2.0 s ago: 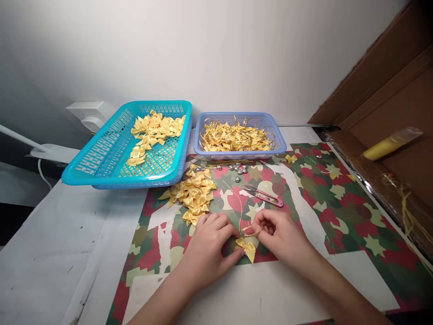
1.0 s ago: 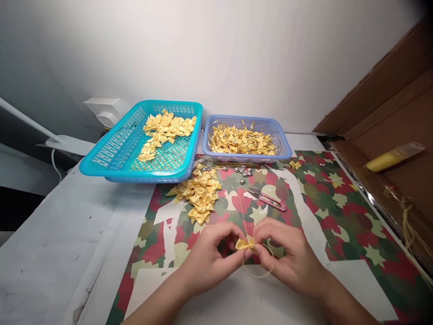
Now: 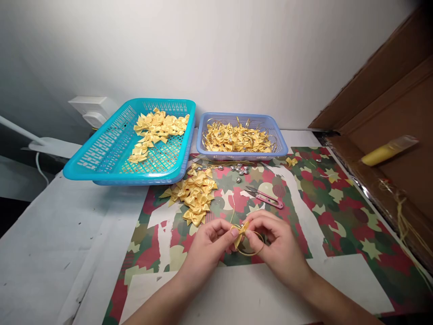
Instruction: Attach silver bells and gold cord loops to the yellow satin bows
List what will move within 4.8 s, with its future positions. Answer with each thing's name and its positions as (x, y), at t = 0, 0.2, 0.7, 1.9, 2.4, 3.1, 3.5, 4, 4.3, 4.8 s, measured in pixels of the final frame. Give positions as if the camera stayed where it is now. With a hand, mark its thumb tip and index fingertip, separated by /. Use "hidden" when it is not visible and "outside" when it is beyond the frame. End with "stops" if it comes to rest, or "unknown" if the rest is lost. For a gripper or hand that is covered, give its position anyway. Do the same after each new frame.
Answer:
yellow satin bow with silver bell: (241, 234) (240, 234) (241, 231) (238, 228) (236, 225) (239, 228) (240, 229) (238, 226) (234, 222) (233, 223)
gold cord loop: (250, 243) (247, 241) (243, 239) (234, 236) (236, 234) (239, 240) (239, 238) (233, 236) (225, 224) (220, 226)
left hand: (242, 227)/(234, 242) (247, 234)/(239, 240) (250, 236)/(241, 240) (237, 229)/(233, 239) (230, 228)/(231, 235) (229, 232)/(233, 241) (231, 232)/(235, 242) (235, 226)/(229, 238) (235, 219)/(224, 232) (233, 225)/(224, 232)
right hand: (247, 230)/(250, 240) (247, 230)/(250, 239) (243, 232)/(248, 242) (256, 245)/(260, 260) (307, 259)/(297, 269) (319, 245)/(311, 260) (311, 243)/(304, 257) (303, 256)/(295, 274) (286, 256)/(279, 269) (263, 232)/(260, 246)

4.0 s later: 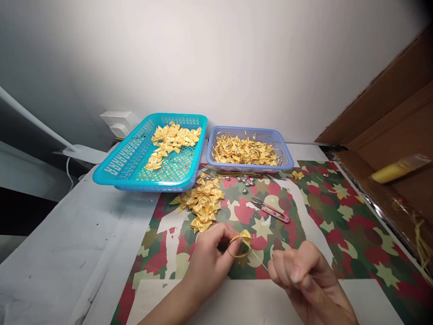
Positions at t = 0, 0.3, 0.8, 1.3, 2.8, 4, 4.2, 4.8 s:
yellow satin bow with silver bell: (244, 237) (240, 233) (239, 233) (237, 236) (250, 259) (244, 243) (245, 245) (245, 249)
gold cord loop: (239, 247) (231, 234) (227, 236) (224, 238) (235, 254) (236, 261) (236, 263) (237, 270)
sewing needle with yellow thread: hidden hidden (263, 238) (276, 218) (265, 209) (255, 248) (256, 249) (257, 252)
left hand: (240, 237)/(235, 249) (241, 229)/(230, 242) (239, 235)/(230, 242) (236, 237)/(225, 244) (250, 262)/(238, 263) (242, 246)/(231, 258) (241, 246)/(230, 259) (242, 251)/(233, 262)
right hand: (307, 271)/(299, 288) (291, 270)/(284, 283) (268, 245)/(265, 259) (279, 223)/(280, 235) (270, 217)/(272, 229) (265, 249)/(258, 256) stops

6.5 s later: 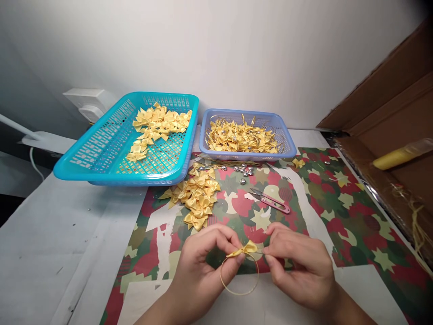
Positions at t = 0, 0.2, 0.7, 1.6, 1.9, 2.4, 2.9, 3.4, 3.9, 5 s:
gold cord loop: (239, 274) (239, 274) (240, 274) (239, 274) (239, 274) (232, 264) (229, 257) (227, 243) (227, 242) (236, 267)
sewing needle with yellow thread: (259, 253) (260, 253) (260, 254) (259, 254) (256, 254) (256, 253) (253, 248) (251, 245) (251, 243) (259, 252)
left hand: (241, 252)/(235, 263) (240, 252)/(235, 263) (241, 252)/(236, 264) (243, 252)/(235, 265) (243, 253)/(234, 266) (247, 255)/(230, 260) (248, 252)/(228, 258) (244, 250)/(227, 251) (245, 247)/(226, 250) (244, 252)/(232, 260)
right hand: (269, 251)/(264, 264) (270, 252)/(266, 265) (270, 253)/(266, 268) (270, 252)/(263, 267) (266, 252)/(259, 265) (258, 248)/(255, 260) (255, 245)/(252, 257) (258, 242)/(253, 253) (261, 241)/(256, 253) (267, 250)/(260, 261)

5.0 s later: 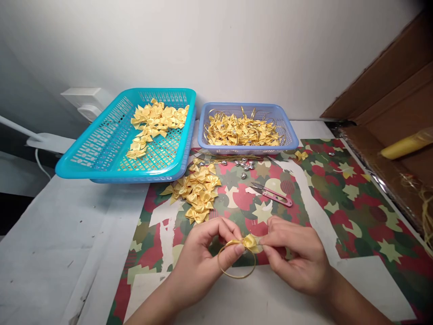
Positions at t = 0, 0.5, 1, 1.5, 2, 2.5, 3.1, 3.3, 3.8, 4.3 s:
gold cord loop: (237, 259) (237, 259) (235, 259) (233, 260) (230, 254) (230, 248) (229, 243) (229, 242) (230, 239) (228, 234)
sewing needle with yellow thread: (259, 245) (259, 246) (259, 249) (258, 250) (259, 251) (257, 250) (254, 246) (254, 244) (253, 242) (253, 238)
left hand: (245, 245)/(233, 253) (246, 244)/(233, 252) (246, 245)/(232, 253) (247, 245)/(232, 254) (248, 247)/(232, 251) (251, 250)/(233, 253) (247, 246)/(230, 248) (245, 242)/(229, 246) (245, 239)/(230, 243) (245, 231)/(229, 243)
right hand: (268, 243)/(260, 254) (269, 244)/(262, 258) (269, 246)/(263, 259) (268, 247)/(263, 261) (267, 248)/(264, 262) (266, 249)/(267, 263) (267, 246)/(265, 257) (267, 244)/(263, 256) (266, 242)/(260, 255) (263, 238)/(259, 253)

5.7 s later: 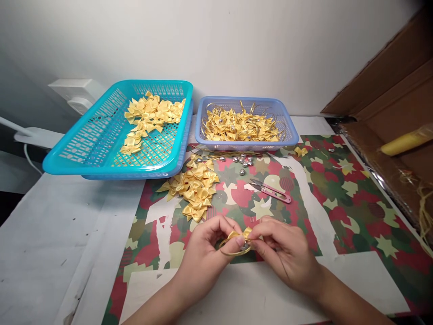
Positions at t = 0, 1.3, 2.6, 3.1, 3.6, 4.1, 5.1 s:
yellow satin bow with silver bell: (244, 236) (240, 235) (242, 238) (240, 235) (237, 231) stops
gold cord loop: (234, 246) (228, 236) (233, 232) (229, 231) (226, 234) stops
sewing needle with yellow thread: (249, 239) (273, 268) (257, 219) (252, 237) (247, 235) stops
left hand: (248, 236)/(231, 247) (240, 228)/(225, 240) (242, 235)/(230, 243) (241, 231)/(229, 241) (240, 228)/(227, 237) stops
right hand: (254, 238)/(250, 243) (255, 240)/(252, 248) (271, 220)/(269, 232) (262, 240)/(249, 245) (259, 235)/(248, 238) stops

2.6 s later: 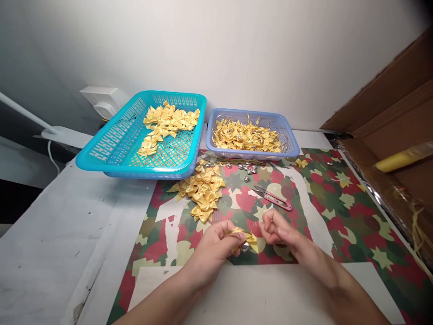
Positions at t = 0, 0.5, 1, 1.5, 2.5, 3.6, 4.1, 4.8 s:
yellow satin bow with silver bell: (246, 239) (245, 236) (242, 232) stops
sewing needle with yellow thread: (260, 222) (256, 238) (252, 236) stops
left hand: (247, 236)/(235, 244) (246, 232)/(234, 241) (246, 229)/(233, 237) stops
right hand: (274, 223)/(272, 235) (266, 241)/(254, 245) (263, 237)/(253, 238) (264, 236)/(254, 238) (265, 238)/(254, 237) (268, 237)/(257, 236) (265, 239)/(255, 238) (265, 236)/(253, 235)

